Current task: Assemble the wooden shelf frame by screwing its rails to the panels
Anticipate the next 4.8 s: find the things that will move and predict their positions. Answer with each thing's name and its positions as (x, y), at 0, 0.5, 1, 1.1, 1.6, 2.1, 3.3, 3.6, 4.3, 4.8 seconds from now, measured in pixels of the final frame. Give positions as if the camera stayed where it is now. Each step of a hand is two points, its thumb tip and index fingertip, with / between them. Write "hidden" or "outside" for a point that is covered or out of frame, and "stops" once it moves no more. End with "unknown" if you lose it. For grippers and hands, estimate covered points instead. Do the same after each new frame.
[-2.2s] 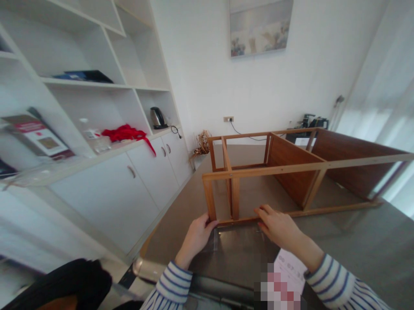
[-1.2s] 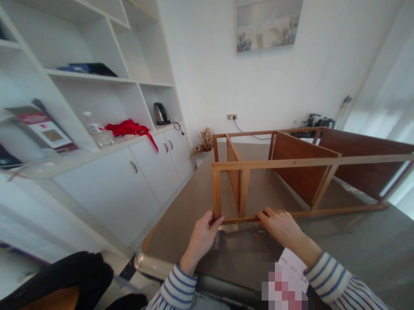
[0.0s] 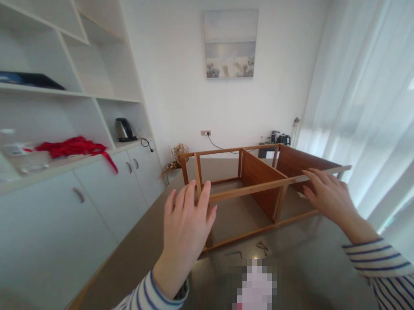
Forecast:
small dark screw: hidden hidden hidden hidden hidden hidden (269, 237) (272, 229) (272, 190) (269, 188)
left hand: (209, 207)/(205, 185) (193, 203)/(188, 203) (181, 202)/(179, 196) (182, 202)/(179, 196) (251, 207)/(245, 180) (273, 193)/(270, 179) (274, 191)/(269, 181) (274, 191)/(270, 181) (273, 191)/(271, 182) (272, 191)/(272, 184)
right hand: (306, 187)/(303, 172) (300, 186)/(294, 177) (292, 189)/(285, 178) (295, 191)/(289, 179) (271, 240)/(270, 244) (268, 242)/(266, 247) (274, 238)/(269, 240) (279, 230)/(272, 227) (282, 196)/(275, 192) (279, 192)/(272, 188)

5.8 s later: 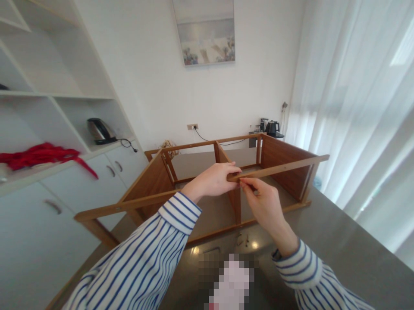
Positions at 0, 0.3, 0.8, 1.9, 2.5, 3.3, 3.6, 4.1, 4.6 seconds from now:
metal hex key: (214, 250) (214, 250) (214, 250) (214, 250) (215, 244) (215, 237) (237, 218) (251, 188) (247, 186)
right hand: (245, 185)/(239, 182) (245, 184)/(240, 182) (245, 185)/(240, 183) (245, 186)/(241, 180) (218, 249)/(219, 248) (223, 240)/(222, 244) (246, 227)/(237, 224) (257, 197)/(255, 197) (252, 194)/(250, 194)

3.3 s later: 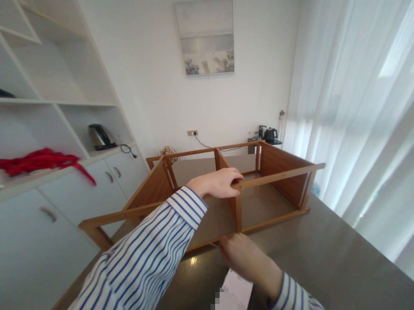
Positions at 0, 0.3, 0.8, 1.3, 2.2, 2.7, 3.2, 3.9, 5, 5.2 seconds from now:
metal hex key: (217, 245) (237, 225) (252, 196) (247, 193) stops
right hand: (225, 248)/(223, 252) (248, 235)/(239, 231) (258, 204)/(256, 204) (254, 201)/(251, 201) (253, 200)/(252, 201) (250, 201)/(249, 207) (244, 203)/(241, 198) (247, 205)/(242, 198) (258, 205)/(253, 199) (260, 207)/(251, 199)

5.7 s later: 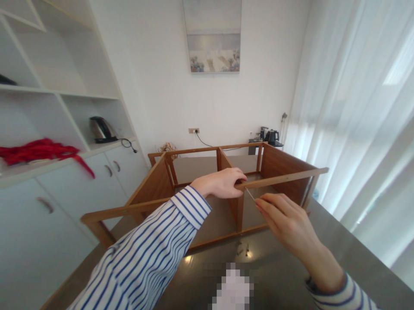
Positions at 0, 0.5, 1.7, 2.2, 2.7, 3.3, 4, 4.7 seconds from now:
right hand: (262, 211)/(256, 203) (255, 206)/(254, 199) (258, 204)/(253, 201) (263, 201)/(259, 196) (261, 210)/(253, 202) (256, 209)/(254, 203) (252, 211)/(250, 200) (258, 199)/(252, 201)

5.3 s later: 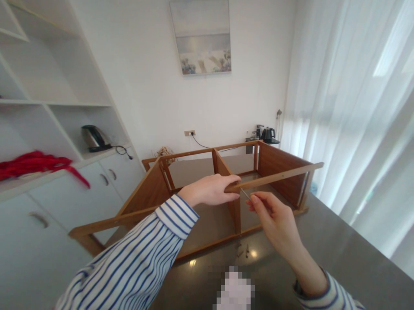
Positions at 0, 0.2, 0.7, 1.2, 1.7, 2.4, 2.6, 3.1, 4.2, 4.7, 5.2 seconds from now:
right hand: (254, 201)/(250, 199) (254, 200)/(251, 194) (251, 206)/(245, 199) (250, 206)/(244, 199) (250, 207)/(244, 200) (250, 207)/(247, 201) (250, 207)/(247, 200) (251, 199)/(249, 199) (250, 203)/(247, 202) (247, 204)/(244, 200) (248, 212)/(240, 198)

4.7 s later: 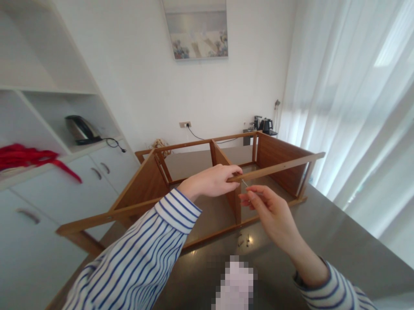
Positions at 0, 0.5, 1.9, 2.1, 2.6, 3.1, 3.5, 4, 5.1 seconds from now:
right hand: (251, 195)/(247, 192) (252, 203)/(243, 190) (257, 198)/(250, 190) (262, 202)/(251, 191) (257, 201)/(250, 193) (248, 195)/(246, 192) (254, 205)/(243, 192) (250, 199)/(242, 192) (261, 202)/(251, 192)

